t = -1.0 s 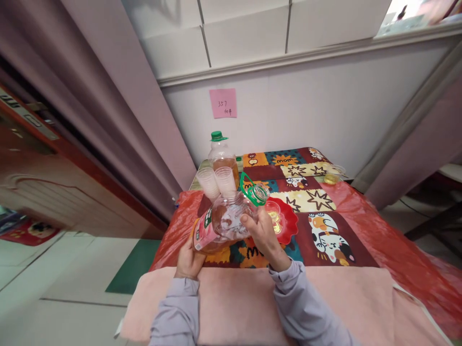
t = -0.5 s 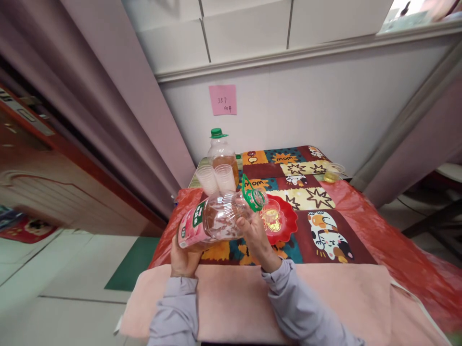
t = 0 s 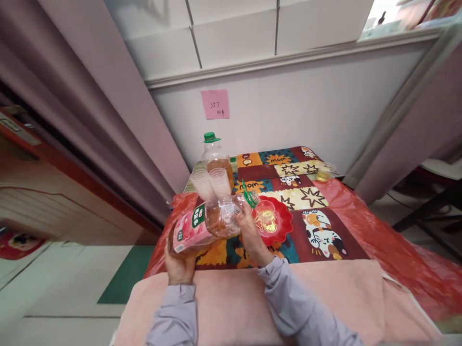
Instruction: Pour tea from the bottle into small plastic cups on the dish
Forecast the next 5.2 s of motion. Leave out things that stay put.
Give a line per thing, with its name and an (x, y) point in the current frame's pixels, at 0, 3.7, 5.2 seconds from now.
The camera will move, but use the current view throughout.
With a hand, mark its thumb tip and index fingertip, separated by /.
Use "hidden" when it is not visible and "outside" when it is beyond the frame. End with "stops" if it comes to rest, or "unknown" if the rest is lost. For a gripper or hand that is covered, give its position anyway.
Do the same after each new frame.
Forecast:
right hand: (237, 212)/(234, 195) (248, 208)/(243, 199) unknown

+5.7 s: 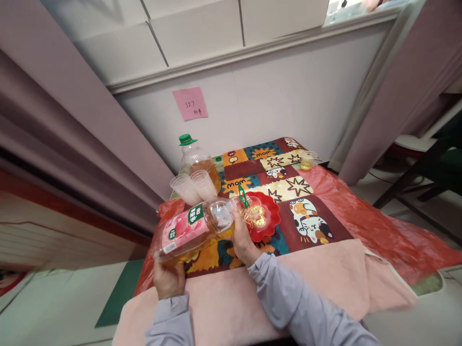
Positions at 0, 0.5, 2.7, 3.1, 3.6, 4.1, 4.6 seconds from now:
large tea bottle with pink label and green handle: (197, 227) (197, 227) (197, 227) (196, 227) (199, 224) (200, 227) (183, 230)
left hand: (156, 246)/(165, 230) (156, 246)/(165, 230) (157, 246)/(165, 230) (152, 248)/(164, 231) (150, 255)/(174, 228) (177, 244)/(189, 229) (200, 251)/(174, 234)

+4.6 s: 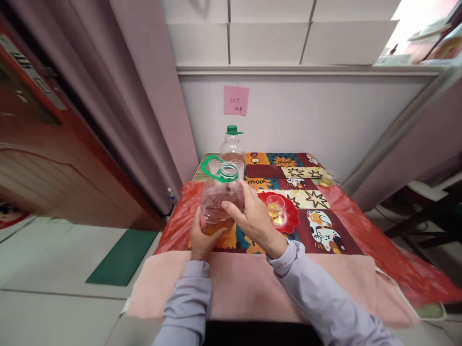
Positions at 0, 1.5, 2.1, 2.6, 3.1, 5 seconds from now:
large tea bottle with pink label and green handle: (221, 202) (204, 199) (203, 200) (203, 199) (204, 202) hidden
small clear plastic cup: (275, 207) (338, 183) (338, 186) stops
right hand: (225, 201)/(235, 182) (332, 183)/(349, 172) (333, 184)/(350, 174) (332, 183)/(350, 175) (326, 164)/(336, 157) (242, 157)/(245, 158)

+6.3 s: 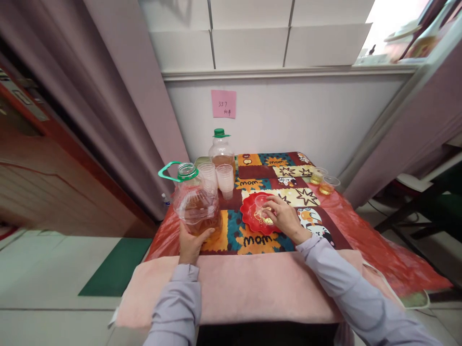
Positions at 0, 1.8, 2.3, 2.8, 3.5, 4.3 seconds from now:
large tea bottle with pink label and green handle: (196, 205) (222, 209) (230, 210) (213, 208) stops
left hand: (213, 227)/(194, 212) (189, 217)/(206, 212) (197, 222)/(201, 213) (179, 217)/(189, 208) (175, 213)/(181, 204) (185, 212)/(186, 202)
right hand: (265, 209)/(262, 209) (224, 200)/(235, 185) (240, 201)/(241, 193) (234, 197)/(231, 189) (242, 197)/(239, 189) (246, 196)/(242, 191)

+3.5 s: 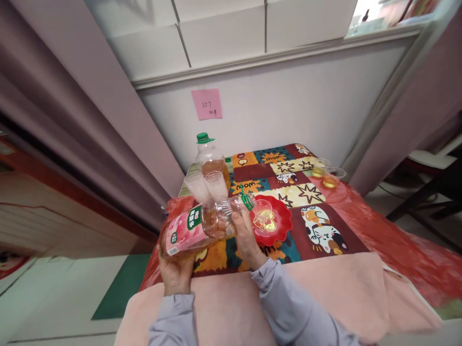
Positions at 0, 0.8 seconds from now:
left hand: (162, 238)/(170, 225) (173, 235)/(175, 222)

